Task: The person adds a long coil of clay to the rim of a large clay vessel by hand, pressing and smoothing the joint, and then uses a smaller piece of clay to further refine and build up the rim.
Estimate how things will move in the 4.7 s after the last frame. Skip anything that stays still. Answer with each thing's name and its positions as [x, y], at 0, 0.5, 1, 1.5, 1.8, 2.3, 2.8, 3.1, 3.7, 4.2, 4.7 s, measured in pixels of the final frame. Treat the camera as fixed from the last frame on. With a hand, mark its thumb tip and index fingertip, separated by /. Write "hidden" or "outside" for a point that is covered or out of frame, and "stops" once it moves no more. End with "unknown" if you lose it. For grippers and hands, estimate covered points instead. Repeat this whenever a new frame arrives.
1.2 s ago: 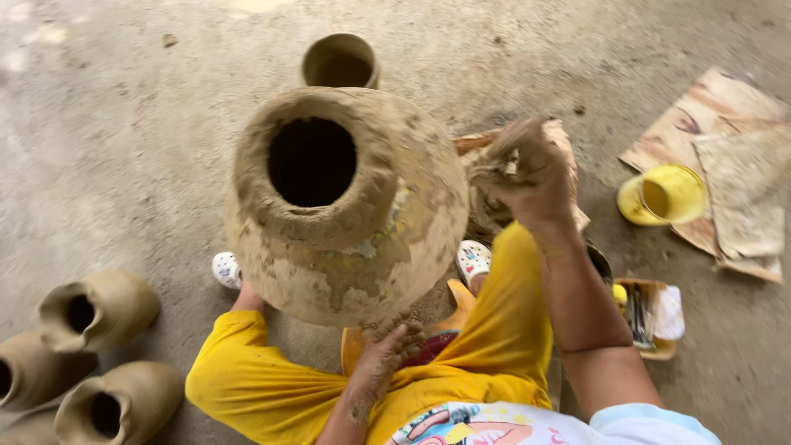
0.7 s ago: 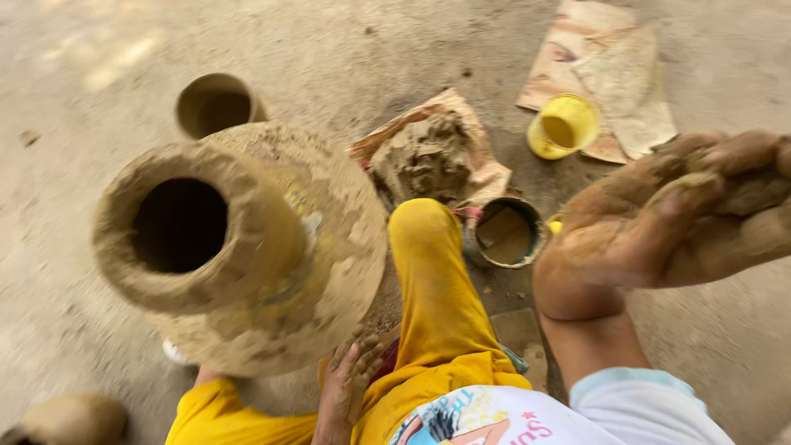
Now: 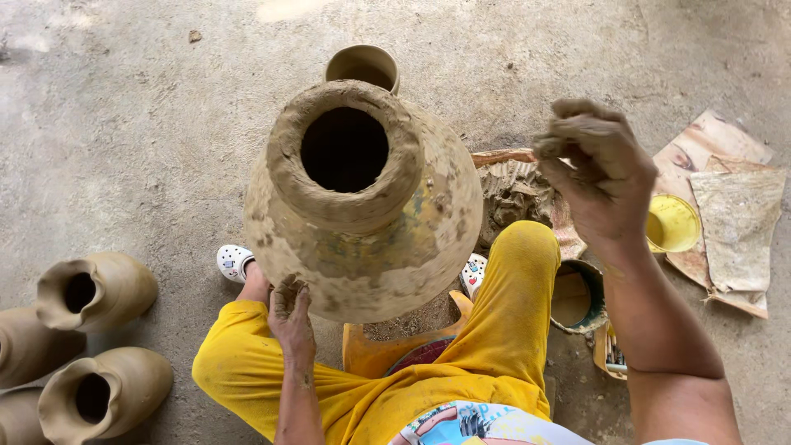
large unfinished clay vessel: [346, 158] [361, 157] [377, 155] [380, 153] [370, 157] [372, 155] [376, 153] stops
round clay-stained pottery wheel: [365, 213] [363, 211] [369, 210] [366, 208] [367, 211] [348, 215] stops
small piece of wet clay: [573, 146] [474, 118] [414, 104] [361, 121] [342, 121] [338, 119] [322, 140] hidden hidden hidden hidden
left hand: [304, 290]/[292, 276] [288, 264]/[259, 255] [286, 239]/[253, 239] [284, 237]/[247, 232] [304, 266]/[271, 277] [279, 168]/[309, 164] [288, 174]/[293, 158] [290, 176]/[290, 160] [274, 188]/[292, 155] [294, 168]/[270, 154] [276, 150]/[295, 132]
right hand: [539, 153]/[549, 134] [457, 124]/[453, 105] [413, 100]/[404, 87] [358, 116]/[350, 102] [339, 114]/[333, 99] [329, 121]/[331, 109] [321, 151]/[316, 144] [331, 124]/[328, 111] [296, 130]/[276, 101] [262, 228]/[225, 204] [321, 123]/[311, 107]

